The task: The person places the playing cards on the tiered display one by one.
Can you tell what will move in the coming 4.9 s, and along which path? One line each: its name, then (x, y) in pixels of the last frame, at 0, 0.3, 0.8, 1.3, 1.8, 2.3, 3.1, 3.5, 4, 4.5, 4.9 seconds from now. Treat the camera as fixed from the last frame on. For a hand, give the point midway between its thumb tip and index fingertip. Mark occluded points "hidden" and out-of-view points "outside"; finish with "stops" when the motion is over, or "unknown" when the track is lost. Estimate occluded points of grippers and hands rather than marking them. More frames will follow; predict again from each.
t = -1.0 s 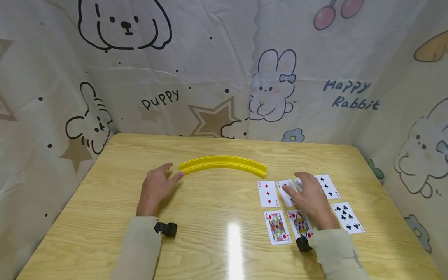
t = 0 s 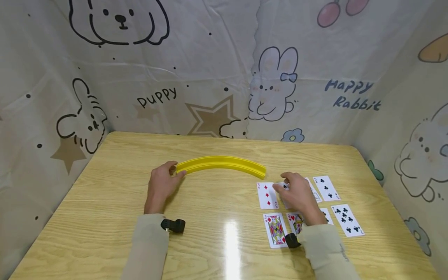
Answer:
three of diamonds card: (267, 195) (267, 195) (267, 195) (267, 196) (266, 197) (266, 197) (260, 187) (254, 180) (246, 174) (238, 170) (229, 166)
right hand: (276, 179) (272, 181) (269, 183) (267, 185) (268, 185) (269, 184) (266, 178) (262, 174) (254, 168) (245, 165) (237, 161)

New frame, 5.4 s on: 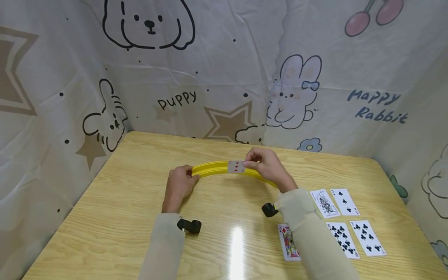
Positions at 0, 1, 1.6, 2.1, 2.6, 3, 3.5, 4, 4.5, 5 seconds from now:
three of diamonds card: (237, 166) (215, 160) (207, 159) stops
right hand: (244, 162) (223, 156) (215, 153) (212, 154) (211, 154) (212, 153) (222, 153) (242, 160) (255, 168) (267, 177)

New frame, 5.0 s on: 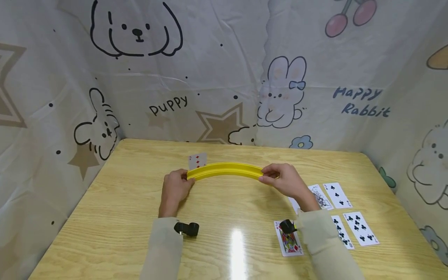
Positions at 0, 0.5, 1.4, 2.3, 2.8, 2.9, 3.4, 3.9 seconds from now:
right hand: (260, 175) (271, 184) (283, 202) (286, 220) (286, 221) (286, 222) (288, 222) (285, 217)

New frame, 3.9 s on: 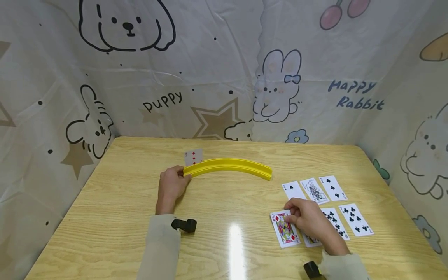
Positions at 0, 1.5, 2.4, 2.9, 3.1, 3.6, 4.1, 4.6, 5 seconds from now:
jack of diamonds card: (285, 229) (265, 198) (252, 185) (242, 177) (240, 175) (232, 172) (224, 169) (215, 167) (210, 165)
right hand: (282, 212) (270, 191) (259, 179) (249, 171) (247, 170) (240, 167) (231, 164) (222, 162) (217, 160)

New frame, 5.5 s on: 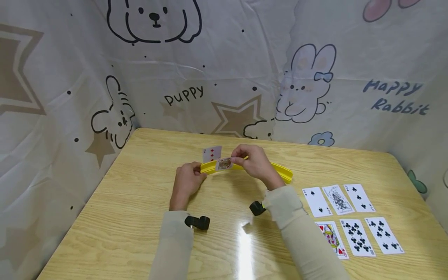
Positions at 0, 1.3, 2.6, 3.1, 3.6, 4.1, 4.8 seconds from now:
jack of diamonds card: (224, 163) (213, 164) stops
right hand: (232, 158) (220, 158) (220, 159) (218, 160) (218, 156) (226, 158) (246, 165)

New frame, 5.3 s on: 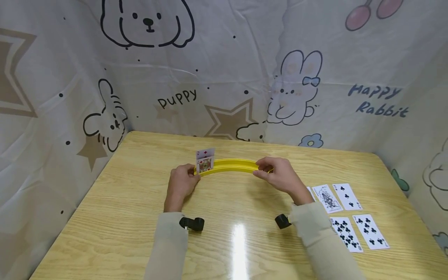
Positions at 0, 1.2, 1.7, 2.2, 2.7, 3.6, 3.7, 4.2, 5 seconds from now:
right hand: (254, 169) (278, 176) (287, 179) (295, 181) (302, 184) (303, 189) (303, 189) (304, 191) (305, 184)

